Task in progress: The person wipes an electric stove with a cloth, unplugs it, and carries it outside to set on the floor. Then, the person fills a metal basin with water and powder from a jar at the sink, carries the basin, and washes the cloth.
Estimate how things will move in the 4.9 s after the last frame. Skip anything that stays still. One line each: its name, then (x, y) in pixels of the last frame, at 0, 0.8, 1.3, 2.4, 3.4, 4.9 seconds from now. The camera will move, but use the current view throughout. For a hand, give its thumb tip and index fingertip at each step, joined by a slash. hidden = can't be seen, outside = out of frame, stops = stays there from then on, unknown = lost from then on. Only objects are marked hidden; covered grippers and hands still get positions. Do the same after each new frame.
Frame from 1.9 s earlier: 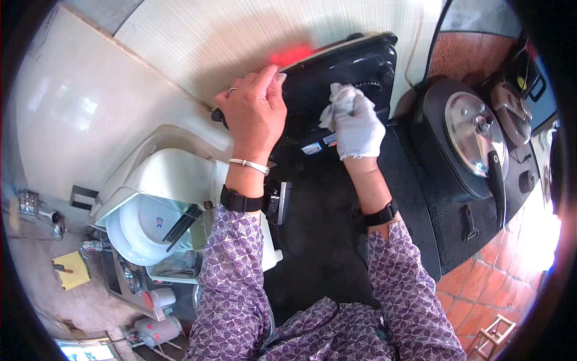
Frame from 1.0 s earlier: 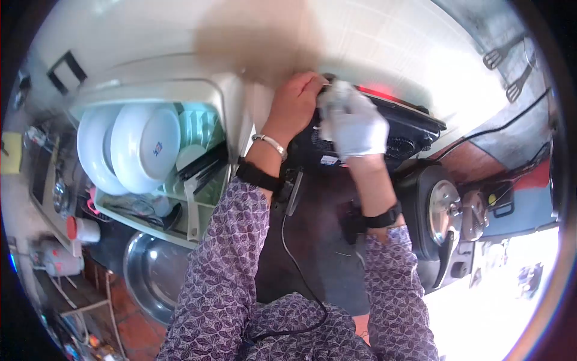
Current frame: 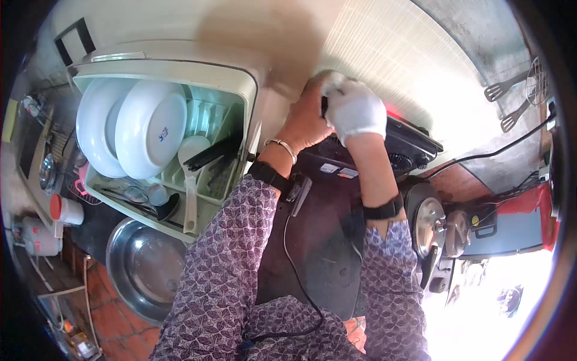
white wiping cloth: (335, 88) (375, 124) (389, 134) (384, 138) (334, 174) (337, 189)
left hand: (343, 119)/(333, 81) (340, 119)/(331, 98) (344, 119)/(333, 97) (347, 120)/(335, 97) stops
right hand: (337, 97)/(335, 88) (373, 140)/(379, 111) (388, 136)/(391, 135) (390, 141)/(388, 142) (342, 167)/(342, 166) (342, 184)/(344, 184)

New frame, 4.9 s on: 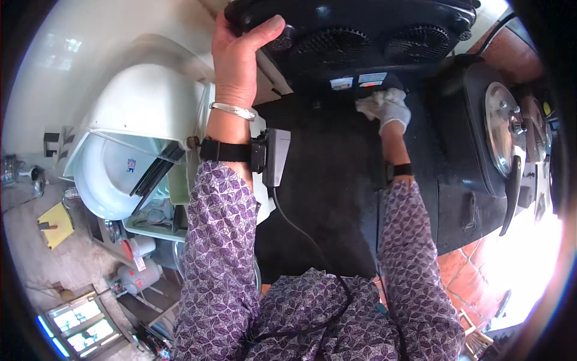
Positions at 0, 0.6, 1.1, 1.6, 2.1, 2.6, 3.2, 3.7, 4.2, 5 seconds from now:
silver and black electric stove: (352, 38) (350, 41) (365, 34) (371, 15) (369, 22) (383, 26) (390, 158) (383, 162) (376, 168) (366, 175)
white wiping cloth: (376, 103) (342, 111) (305, 90) (417, 79) (480, 24) (310, 42) hidden hidden (451, 218) (309, 192)
left hand: (279, 18)/(257, 0) (276, 19)/outside (277, 18)/outside (281, 17)/outside (279, 19)/outside (278, 23)/(256, 4) (337, 224)/(303, 185) (313, 204)/(325, 200) (319, 209)/(326, 202) (316, 219)/(319, 209)
right hand: (378, 95)/(382, 93) (326, 112)/(337, 111) (316, 86)/(314, 81) (423, 69)/(421, 65) (483, 20)/(477, 18) (340, 61)/(343, 53) (451, 193)/(443, 178) (425, 221)/(425, 209) (453, 225)/(452, 225) (330, 191)/(329, 184)

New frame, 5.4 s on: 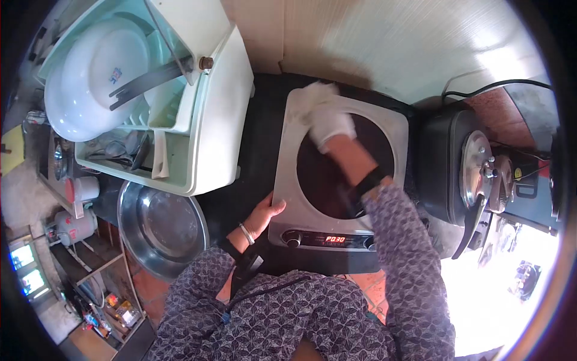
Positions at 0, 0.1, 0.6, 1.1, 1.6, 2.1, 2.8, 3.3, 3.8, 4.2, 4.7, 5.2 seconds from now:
white wiping cloth: (311, 101) (268, 125) (391, 137) (405, 130) (403, 187) (402, 206) stops
left hand: (285, 200)/(287, 188) (285, 200)/(286, 188) (285, 198)/(288, 188) (287, 199)/(288, 190) (281, 197)/(282, 187) (271, 192)/(276, 191) (272, 190)/(275, 189) (265, 191)/(270, 188) (276, 196)/(279, 193) (278, 199)/(281, 196) (287, 185)/(287, 179) (294, 149)/(299, 156)
right hand: (318, 119)/(317, 115) (291, 132)/(293, 130) (391, 155)/(393, 148) (409, 143)/(410, 145) (398, 201)/(399, 190) (445, 190)/(449, 167) unknown

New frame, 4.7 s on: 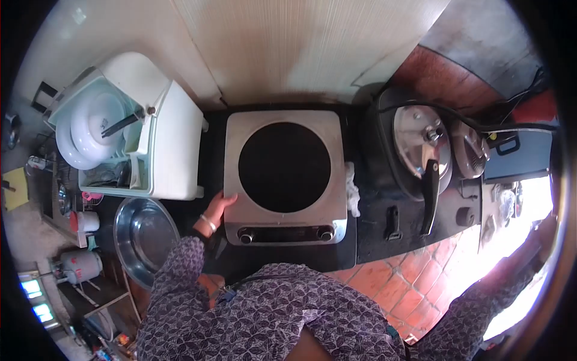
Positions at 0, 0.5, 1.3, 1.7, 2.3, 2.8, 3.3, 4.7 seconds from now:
silver and black electric stove: (285, 176) (284, 178) (274, 186) (268, 206) (339, 287) (415, 360) (394, 349) (464, 329)
black power plug with cord: hidden hidden (358, 197) (378, 233) hidden hidden hidden hidden
left hand: (235, 192)/(238, 189) (235, 162)/(242, 168) (223, 190)/(225, 178) (196, 230)/(203, 207) (213, 311)/(217, 298) outside/(407, 359) (386, 356)/(414, 338) (478, 318)/(483, 316)

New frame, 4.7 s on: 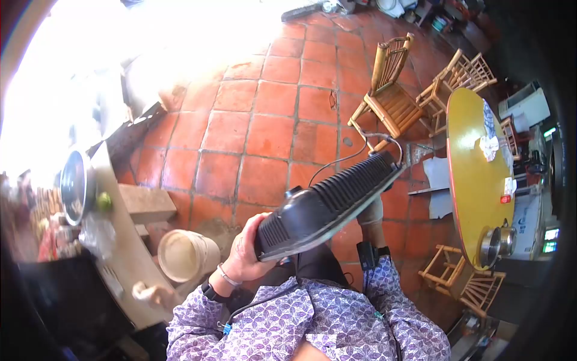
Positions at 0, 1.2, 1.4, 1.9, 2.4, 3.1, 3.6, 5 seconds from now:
silver and black electric stove: (326, 208) (250, 20) (245, 11) outside outside (231, 5) stops
left hand: (279, 255)/(265, 212) (227, 15)/(227, 16) (226, 6)/(226, 4) outside outside (218, 9)/(220, 8) (231, 9)/(228, 14) (241, 8)/(234, 10)
right hand: (379, 184)/(367, 174) outside outside outside outside outside outside outside

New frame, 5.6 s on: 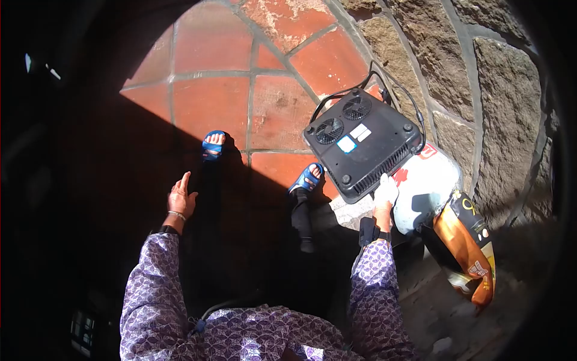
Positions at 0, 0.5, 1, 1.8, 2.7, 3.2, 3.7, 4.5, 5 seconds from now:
left hand: (195, 193)/(189, 170) (165, 221)/(158, 207) (166, 219)/(161, 208) (137, 269)/(135, 262) (109, 281)/(113, 278) (96, 285)/(100, 283) (93, 283)/(94, 280) (87, 283)/(90, 281) (85, 293)/(87, 292)
right hand: (382, 173)/(383, 174) (371, 198)/(369, 202) (365, 220)/(362, 222) (247, 198)/(250, 193) (66, 183)/(75, 174) (43, 166)/(46, 161) (44, 197)/(46, 194) (47, 241)/(47, 239) (54, 224)/(54, 225)

